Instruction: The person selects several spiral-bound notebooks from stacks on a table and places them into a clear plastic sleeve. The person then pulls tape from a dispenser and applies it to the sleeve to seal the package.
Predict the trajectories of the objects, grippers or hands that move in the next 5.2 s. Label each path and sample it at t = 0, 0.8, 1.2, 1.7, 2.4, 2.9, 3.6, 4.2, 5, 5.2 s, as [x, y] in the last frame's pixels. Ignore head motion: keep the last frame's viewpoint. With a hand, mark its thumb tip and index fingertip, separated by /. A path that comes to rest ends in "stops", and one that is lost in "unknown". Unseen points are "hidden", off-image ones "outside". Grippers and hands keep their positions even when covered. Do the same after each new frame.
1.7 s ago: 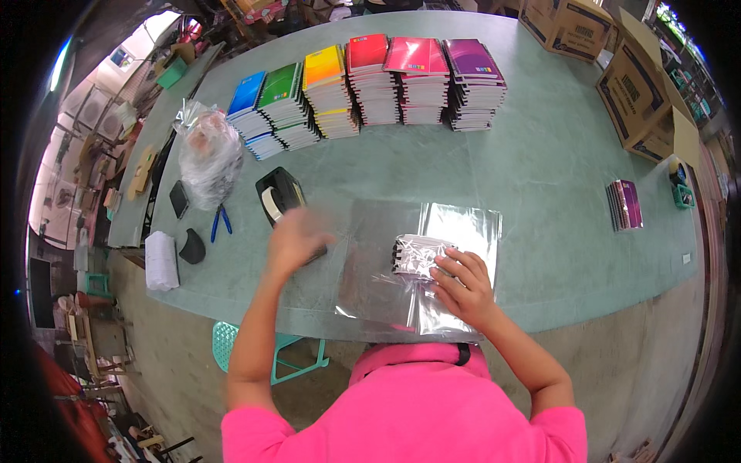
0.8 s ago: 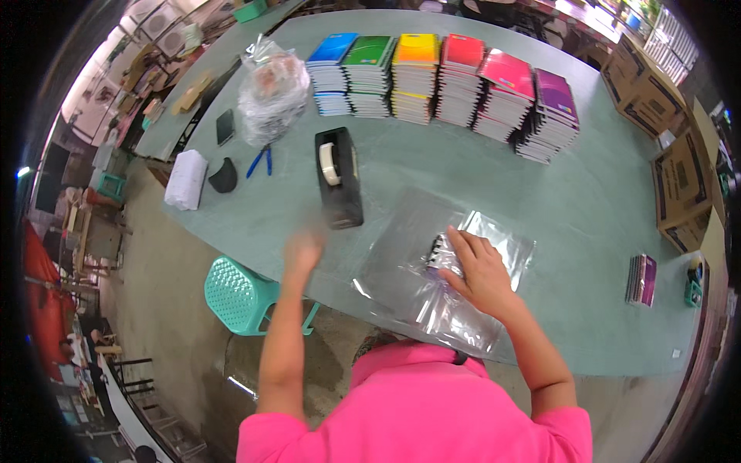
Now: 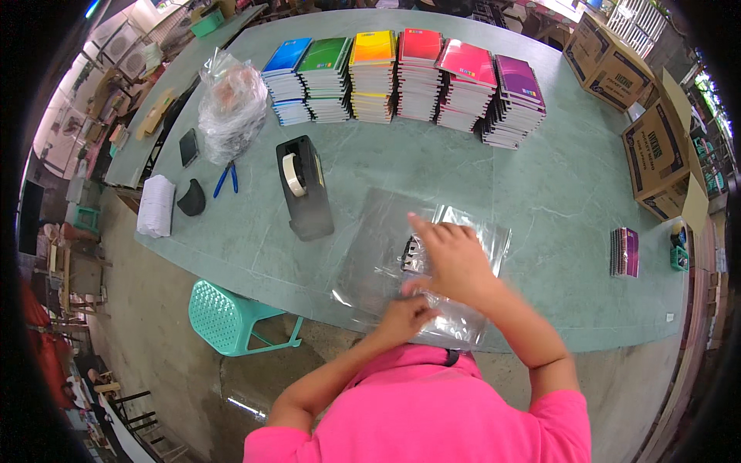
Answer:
plastic-wrapped pack of spiral notebooks: [424, 257] [450, 226] [453, 233] [444, 238] [463, 237] [443, 238] [447, 224] [439, 233] [408, 242] [404, 244]
left hand: [437, 317]/[425, 315] [431, 208]/[438, 223] [440, 288]/[462, 248] [372, 319]/[389, 308] [429, 253]/[430, 246] [419, 218]/[415, 188] [430, 256]/[421, 208] [413, 265]/[416, 254] [293, 199]/[295, 212] [303, 236]/[312, 244]
right hand: [419, 270]/[412, 220] [457, 222]/[439, 229] [442, 282]/[465, 249] [447, 276]/[441, 255] [439, 277]/[429, 262] [441, 276]/[432, 261] [434, 258]/[446, 233] [442, 259]/[436, 250] [433, 257]/[414, 228] [434, 255]/[418, 225]

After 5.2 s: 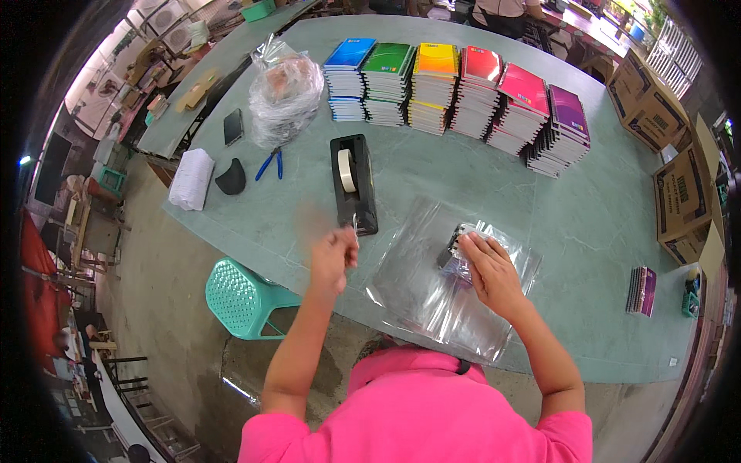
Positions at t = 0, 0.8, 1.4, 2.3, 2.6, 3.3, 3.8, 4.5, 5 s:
plastic-wrapped pack of spiral notebooks: [465, 251] [472, 247] [583, 280] [640, 287] stops
bundle of assorted colored spiral notebooks: hidden hidden hidden [342, 57] [441, 66] [446, 171] [448, 180] [456, 191] [461, 204]
left hand: [345, 232]/[353, 242] [443, 284]/[425, 290] [476, 316]/[468, 313] [329, 67]/[311, 68] [425, 70]/[414, 65] [410, 112]/[410, 104] [394, 76]/[394, 77] [432, 80]/[434, 76] [451, 105]/[459, 100]
right hand: [472, 268]/[463, 237] [461, 256]/[480, 216] [588, 331]/[603, 301] [614, 270]/[635, 259] [511, 148]/[501, 141] [468, 155]/[453, 155] [469, 166]/[457, 165] [465, 190]/[458, 183] [471, 189]/[457, 188]

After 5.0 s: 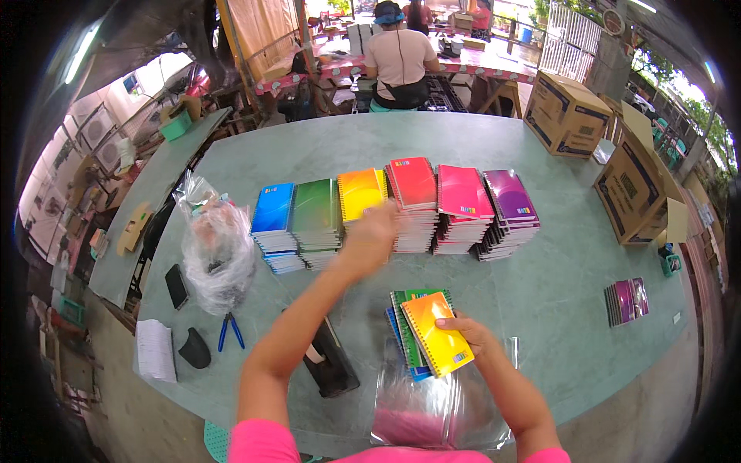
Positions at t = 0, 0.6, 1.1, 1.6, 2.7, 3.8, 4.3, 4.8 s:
bundle of assorted colored spiral notebooks: [430, 333] [453, 338] [459, 329] [484, 333] [486, 338] [500, 336] [502, 352] [506, 358]
left hand: [392, 235]/[398, 226] [440, 248]/[450, 238] [443, 239]/[445, 231] [482, 317]/[480, 269] [484, 230]/[480, 226] [500, 219]/[502, 209] [531, 265]/[534, 253] [532, 300]/[540, 296]
right hand: [436, 319]/[421, 316] [464, 328]/[447, 322] [480, 303]/[457, 304] [498, 327]/[474, 316] [514, 310]/[489, 312] [514, 326]/[498, 321] [523, 347]/[505, 340] [542, 335]/[515, 333]

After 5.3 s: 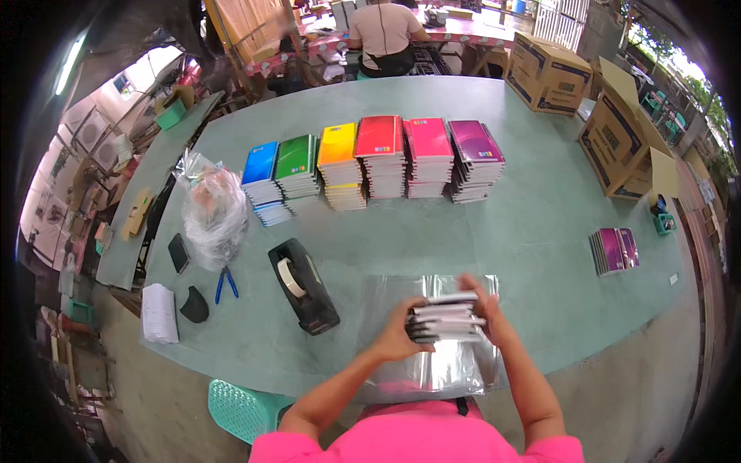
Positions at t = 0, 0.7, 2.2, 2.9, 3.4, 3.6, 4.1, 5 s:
bundle of assorted colored spiral notebooks: [445, 319] [427, 331] [433, 331] [434, 332] [429, 320] stops
left hand: [431, 351]/[422, 299] [426, 354]/[400, 313] [426, 361]/[422, 312] [425, 349]/[419, 315] [430, 340]/[416, 327] [412, 332]/[393, 316] [477, 372]/[468, 370] [429, 359]/[423, 340]
right hand: [467, 302]/[463, 278] [455, 369]/[447, 303] [421, 354]/[441, 314] [425, 345]/[444, 318] [432, 328]/[445, 332] [432, 329]/[446, 332] [506, 310]/[506, 325] [481, 332]/[482, 345]

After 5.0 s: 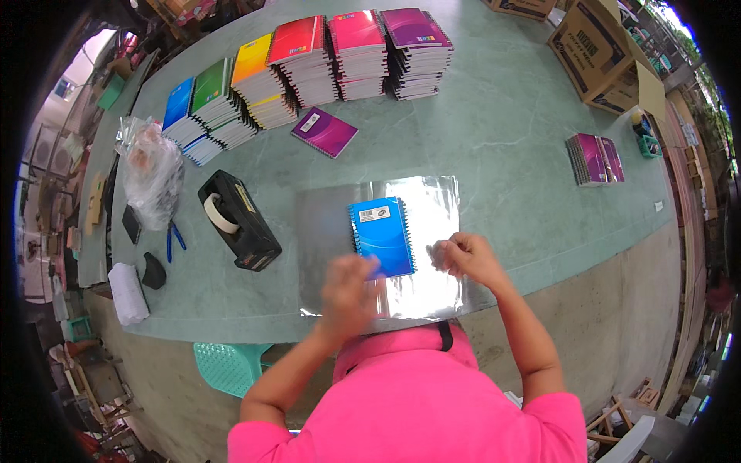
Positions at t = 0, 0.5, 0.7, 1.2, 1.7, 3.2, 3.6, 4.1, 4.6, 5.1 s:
bundle of assorted colored spiral notebooks: [382, 237] [383, 240] [383, 240] [377, 242] [377, 241] [381, 240] [384, 238] [385, 238] [369, 232] [371, 227]
clear plastic wrapping sheet: [380, 249] [382, 252] [381, 246] [377, 245] [373, 249] [378, 251] [381, 248] [387, 247] [369, 239] [368, 235]
left hand: [381, 283]/[370, 260] [383, 212]/[369, 203] [382, 202]/[376, 199] [392, 192]/[393, 187] [338, 252]/[334, 251] [234, 249]/[243, 260] [258, 276]/[256, 282] [383, 227]/[359, 217] [373, 268]/[353, 212] [368, 250]/[344, 207]
right hand: [442, 246]/[446, 260] [377, 266]/[386, 264] [382, 273]/[385, 263] [383, 281]/[377, 251] [380, 276]/[374, 225] [395, 254]/[393, 245] [393, 246]/[382, 220] [394, 248]/[405, 187] [381, 257]/[389, 204] [370, 257]/[391, 197]

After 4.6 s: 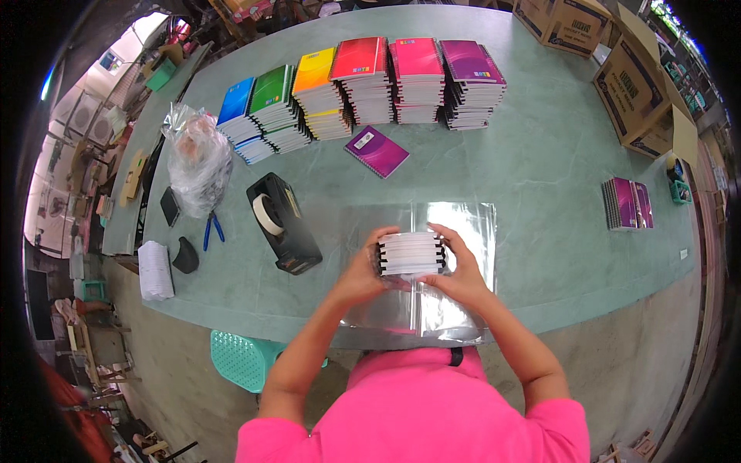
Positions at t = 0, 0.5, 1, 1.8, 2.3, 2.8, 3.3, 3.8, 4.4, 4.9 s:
clear plastic wrapping sheet: [411, 262] [412, 258] [408, 252] [408, 248] [404, 249] [407, 252] [401, 249] stops
left hand: [409, 289]/[398, 234] [407, 271]/[391, 229] [355, 276]/[349, 254] [395, 239]/[388, 221] [392, 275]/[394, 258] [274, 244]/[276, 251] [293, 285]/[293, 290] [408, 263]/[397, 277] [429, 302]/[422, 301] [396, 264]/[383, 233]
right hand: [418, 279]/[432, 231] [408, 279]/[435, 225] [425, 272]/[419, 257] [417, 259]/[426, 231] [416, 271]/[409, 258] [411, 276]/[411, 270] [407, 264]/[407, 262] [415, 275]/[410, 245] [382, 254]/[374, 200] [399, 269]/[409, 223]

